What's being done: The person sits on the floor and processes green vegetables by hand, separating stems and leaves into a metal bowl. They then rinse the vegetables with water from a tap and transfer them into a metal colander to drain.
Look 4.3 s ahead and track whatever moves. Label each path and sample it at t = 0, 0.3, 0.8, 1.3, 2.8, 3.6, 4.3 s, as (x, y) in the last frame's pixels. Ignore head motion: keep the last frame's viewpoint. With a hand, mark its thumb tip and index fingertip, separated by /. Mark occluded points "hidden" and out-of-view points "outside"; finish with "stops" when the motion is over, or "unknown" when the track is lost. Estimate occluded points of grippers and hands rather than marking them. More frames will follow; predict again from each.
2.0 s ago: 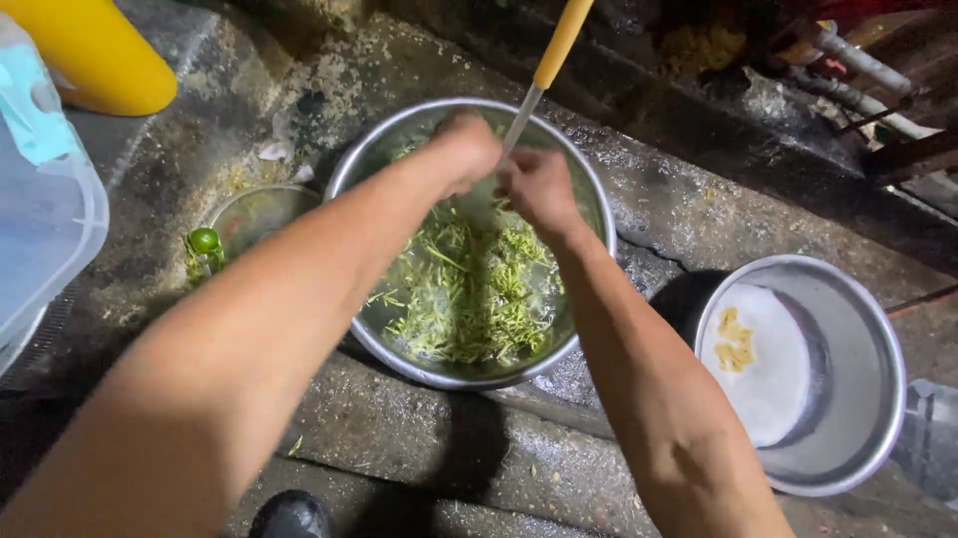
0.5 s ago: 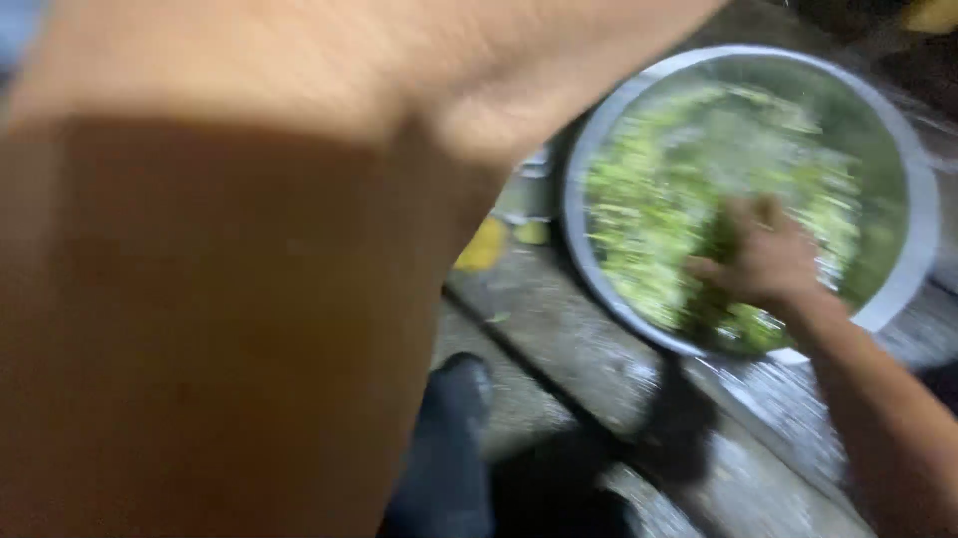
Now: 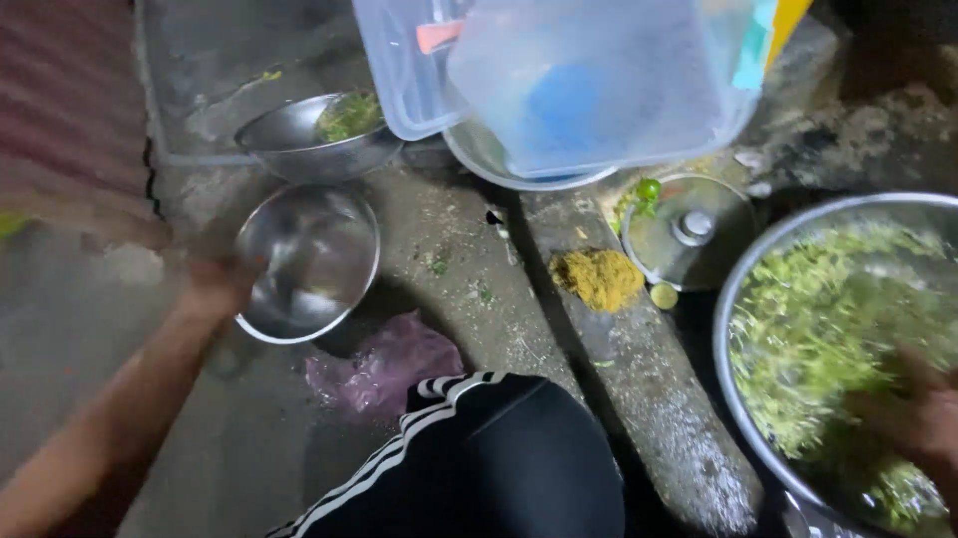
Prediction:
perforated metal colander: (308, 263) (312, 258) (222, 316) (244, 293) (794, 308) (824, 333) (793, 382)
bunch of green vegetables: (838, 344) (841, 341) (853, 339) (938, 364) outside (895, 355) (800, 402)
left hand: (263, 280)/(256, 271) (275, 326)/(289, 324) (136, 269)/(129, 270) (211, 221)/(245, 182) (723, 296)/(745, 221) (717, 327)/(722, 237) (675, 350)/(713, 295)
right hand: (832, 398)/(869, 344) (860, 345)/(889, 337) (883, 374)/(864, 351) (825, 371)/(916, 328) outside (864, 304)/(897, 271) (747, 346)/(780, 355)

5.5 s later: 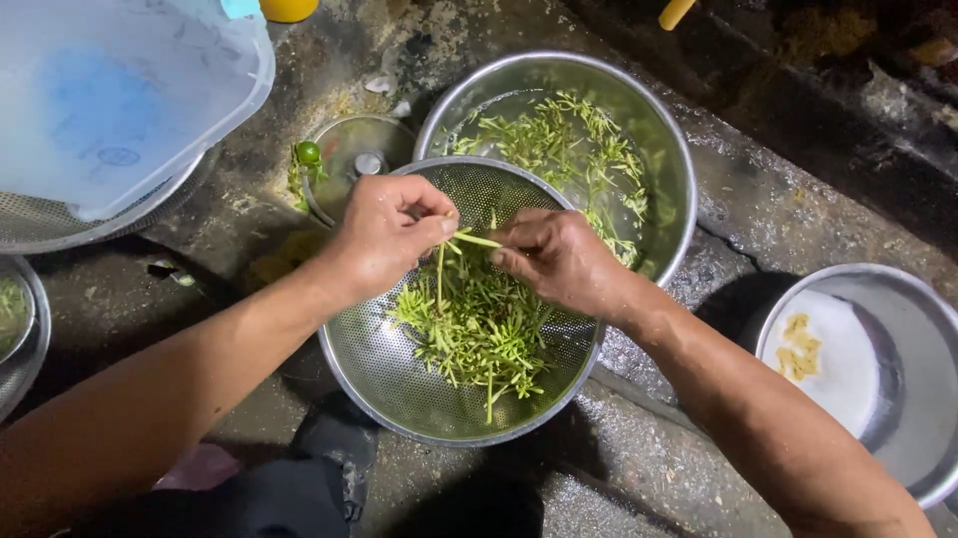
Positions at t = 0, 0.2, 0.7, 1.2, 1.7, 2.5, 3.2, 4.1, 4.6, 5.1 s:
left hand: (455, 227)/(457, 215) (454, 231)/(458, 224) (473, 314)/(460, 325) (452, 246)/(451, 247) (457, 285)/(466, 293) (455, 279)/(461, 274) (463, 298)/(475, 299) (481, 375)/(486, 386) (458, 280)/(463, 268) (465, 274)/(482, 276)
right hand: (487, 261)/(477, 245) (488, 269)/(476, 263) (503, 224)/(491, 238) (467, 283)/(454, 278) (503, 255)/(490, 251) (466, 284)/(464, 298) (482, 309)/(484, 316) (506, 318)/(499, 303) (517, 311)/(491, 291) (484, 291)/(481, 287)

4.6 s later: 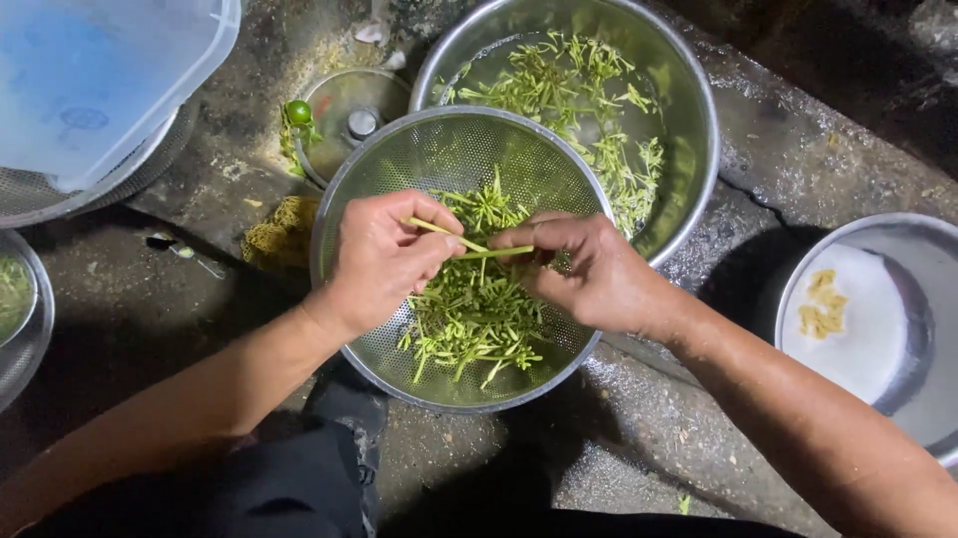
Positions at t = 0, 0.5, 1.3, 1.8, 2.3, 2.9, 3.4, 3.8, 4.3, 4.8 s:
left hand: (458, 243)/(463, 230) (464, 235)/(483, 238) (468, 297)/(465, 299) (450, 325)/(453, 319) (458, 279)/(460, 291) (494, 287)/(496, 306) (449, 230)/(459, 227) (435, 220)/(445, 220) (441, 229)/(450, 227) (441, 289)/(448, 214)
right hand: (521, 274)/(493, 253) (486, 254)/(483, 249) (539, 184)/(522, 193) (493, 330)/(505, 328) (502, 275)/(500, 275) (519, 217)/(505, 216) (482, 260)/(481, 236) (490, 258)/(483, 244) (477, 254)/(472, 257) (509, 229)/(507, 218)

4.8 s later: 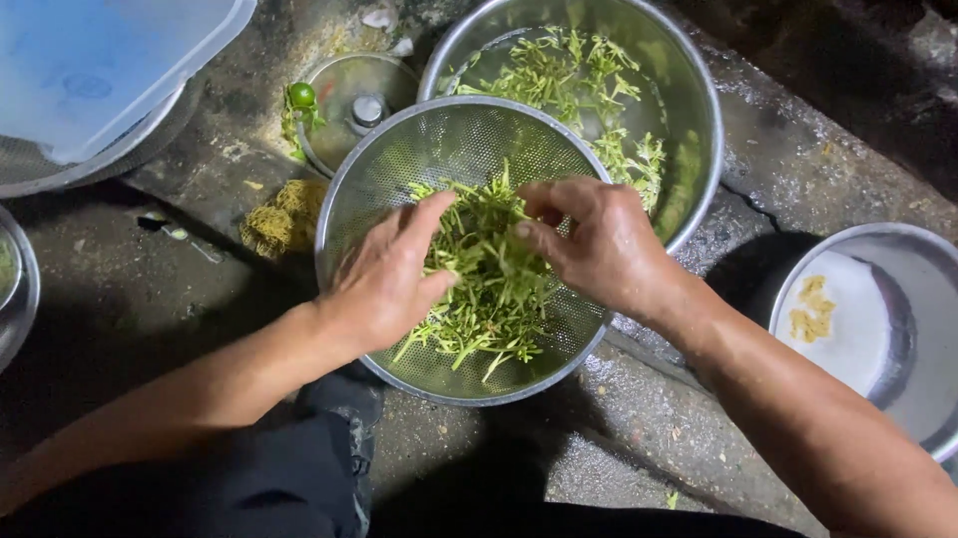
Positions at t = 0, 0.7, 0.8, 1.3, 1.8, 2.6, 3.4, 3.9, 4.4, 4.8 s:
perforated metal colander: (469, 250) (469, 250) (469, 250) (469, 250) (469, 250) (435, 276) (390, 277) (385, 269) (382, 260) (439, 256)
handful of green vegetables: hidden hidden hidden hidden hidden (532, 109) (519, 151) (595, 183) (612, 177) (651, 117)
left hand: (447, 280)/(457, 205) (435, 270)/(431, 292) (437, 269)/(437, 290) (458, 268)/(444, 290) (438, 293)/(436, 271) (320, 310)/(327, 302) (281, 310)/(285, 290) (278, 297)/(287, 271) (278, 294)/(287, 269) (322, 287)/(334, 279)
right hand: (521, 222)/(519, 211) (511, 267)/(512, 265) (504, 265)/(505, 253) (471, 281)/(495, 286) (591, 166)/(584, 164) (544, 115)/(547, 108) (527, 176)/(507, 149) (583, 225)/(577, 162) (609, 171)/(603, 164) (641, 126)/(645, 73)

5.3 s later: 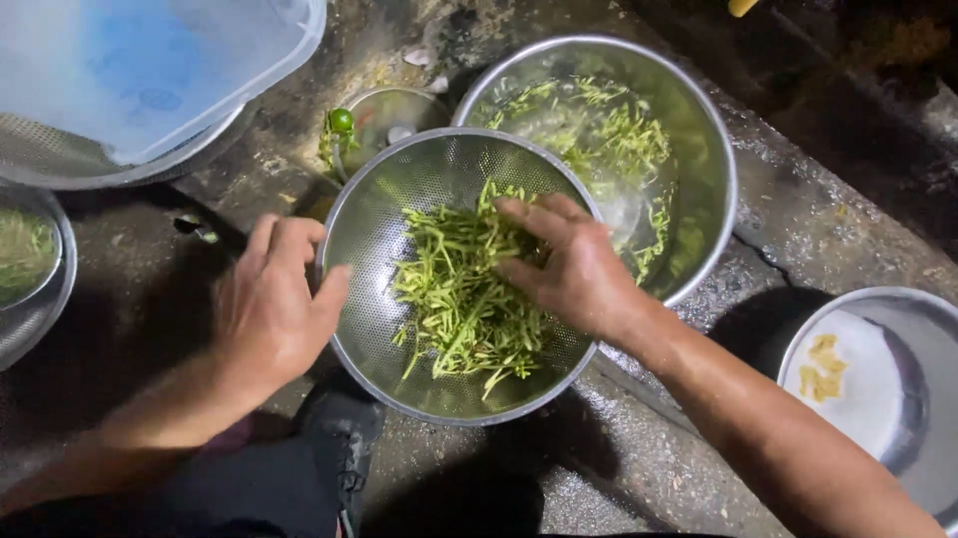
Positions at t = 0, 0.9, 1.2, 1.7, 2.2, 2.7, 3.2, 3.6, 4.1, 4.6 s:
left hand: (352, 278)/(331, 244) (383, 251)/(384, 269) (363, 235)/(364, 252) (386, 222)/(389, 265) (408, 278)/(418, 284) (426, 270)/(433, 290) (460, 255)/(463, 269) (424, 259)/(447, 244) (417, 240)/(438, 213) (450, 266)/(466, 228)
right hand: (500, 278)/(488, 212) (525, 260)/(526, 216) (513, 274)/(507, 255) (485, 283)/(484, 285) (521, 235)/(511, 241) (464, 283)/(469, 281) (478, 233)/(474, 249) (488, 264)/(488, 243) (509, 277)/(501, 253) (461, 276)/(465, 272)

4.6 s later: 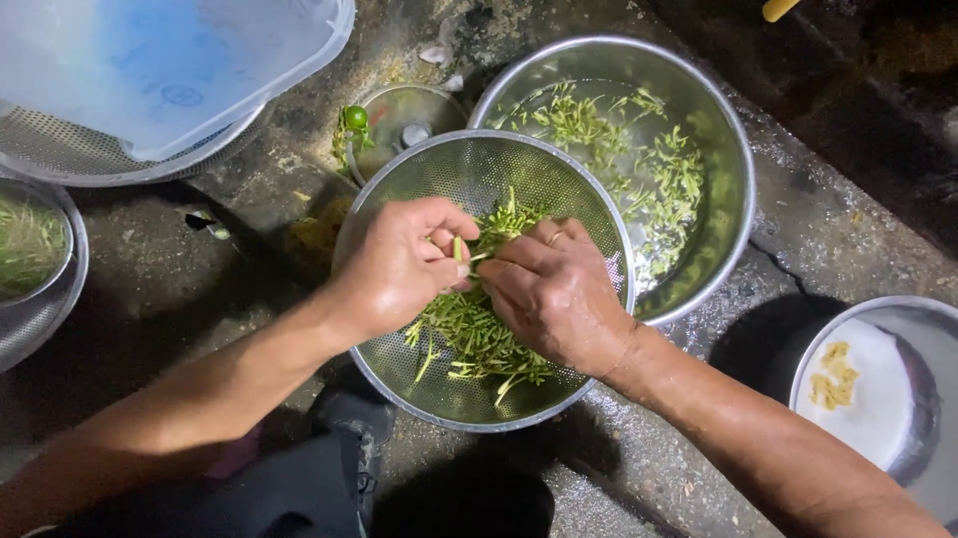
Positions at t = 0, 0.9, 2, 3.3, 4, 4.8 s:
perforated metal colander: (484, 281) (484, 281) (484, 281) (472, 289) (420, 281) (447, 273)
handful of green vegetables: hidden hidden hidden hidden (677, 188) (481, 216)
left hand: (467, 271)/(484, 232) (449, 283)/(450, 297) (479, 323)/(470, 332) (359, 298)/(368, 285) (315, 295)/(324, 268) (473, 311)/(451, 275)
right hand: (479, 282)/(484, 278) (511, 275)/(511, 248) (514, 232)/(515, 249) (527, 194)/(520, 169) (650, 147)/(655, 124) (479, 172)/(476, 160)

